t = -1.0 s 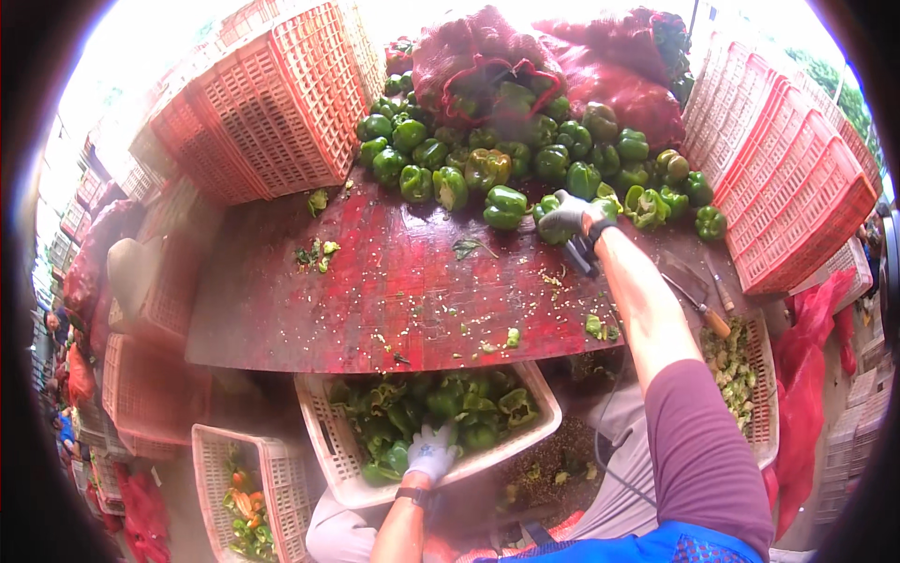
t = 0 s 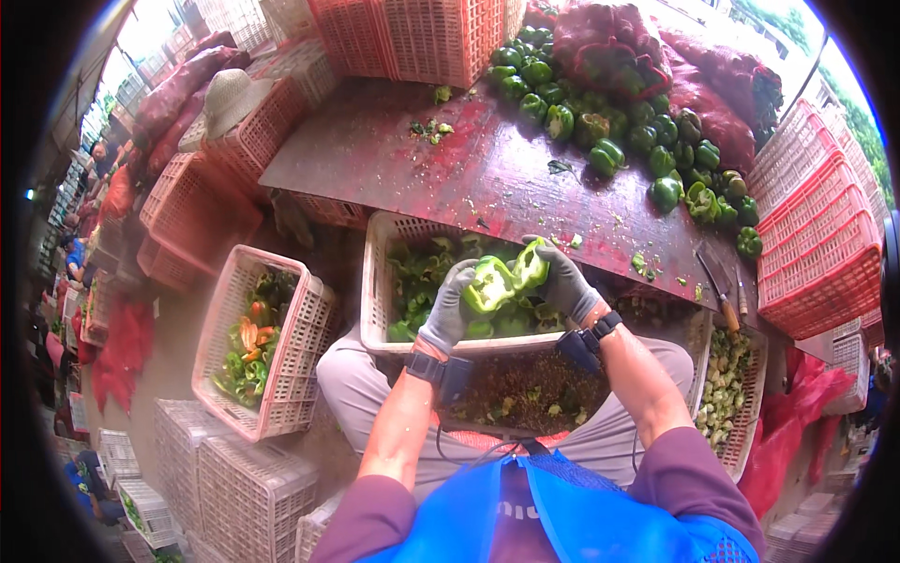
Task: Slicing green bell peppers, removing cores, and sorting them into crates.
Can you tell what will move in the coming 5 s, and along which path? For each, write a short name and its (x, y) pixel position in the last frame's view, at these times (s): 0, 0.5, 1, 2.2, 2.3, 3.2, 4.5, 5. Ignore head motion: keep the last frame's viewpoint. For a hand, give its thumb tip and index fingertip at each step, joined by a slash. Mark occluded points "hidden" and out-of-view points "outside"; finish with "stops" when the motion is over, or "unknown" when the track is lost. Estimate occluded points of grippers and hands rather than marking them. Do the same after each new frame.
green bell pepper: (503, 277) (459, 283) (471, 294) hidden hidden hidden hidden hidden
green bell pepper: (606, 158) (606, 158) (606, 158) (606, 158) (606, 158) (606, 158) (528, 225) (481, 260)
pale pepper core: hidden hidden hidden (487, 262) (485, 272) (752, 350) hidden hidden
left hand: (470, 274)/(480, 262) (424, 274)/(455, 267) (443, 279)/(481, 272) (442, 269)/(418, 249) (472, 272)/(465, 257) (663, 327)/(669, 283) (502, 230)/(507, 215) (486, 263)/(476, 234)
right hand: (535, 253)/(520, 242) (561, 240)/(540, 232) (499, 312)/(480, 292) (500, 258)/(492, 252) (493, 281)/(493, 269) (522, 299)/(529, 274) (560, 204)/(535, 206) (591, 208)/(566, 213)

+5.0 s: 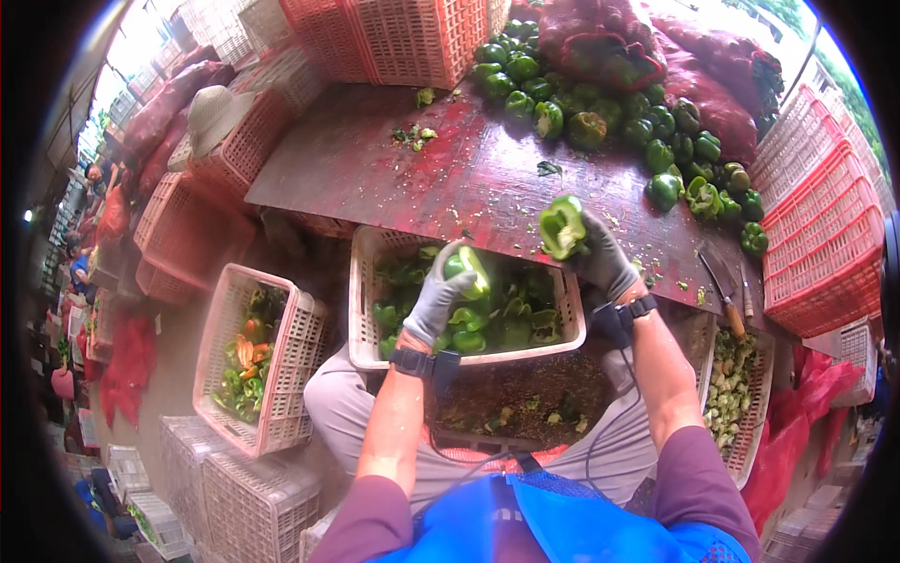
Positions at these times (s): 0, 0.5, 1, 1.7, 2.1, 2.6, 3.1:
green bell pepper: (468, 273) (472, 299) (474, 340) hidden hidden hidden hidden
green bell pepper with pale split side: (548, 120) (548, 120) (548, 120) (548, 120) (548, 120) (537, 117) (431, 267)
left hand: (474, 277)/(464, 244) (462, 284)/(478, 273) (469, 305)/(474, 287) (403, 285)/(388, 270) (457, 303)/(463, 300) (453, 309)/(460, 304) (422, 255)/(449, 245)
right hand: (586, 213)/(560, 217) (512, 293)/(514, 263) (492, 344)/(472, 324) (700, 283)/(707, 280) (623, 221)/(633, 199) (546, 122)/(560, 107) (459, 247)/(455, 235)

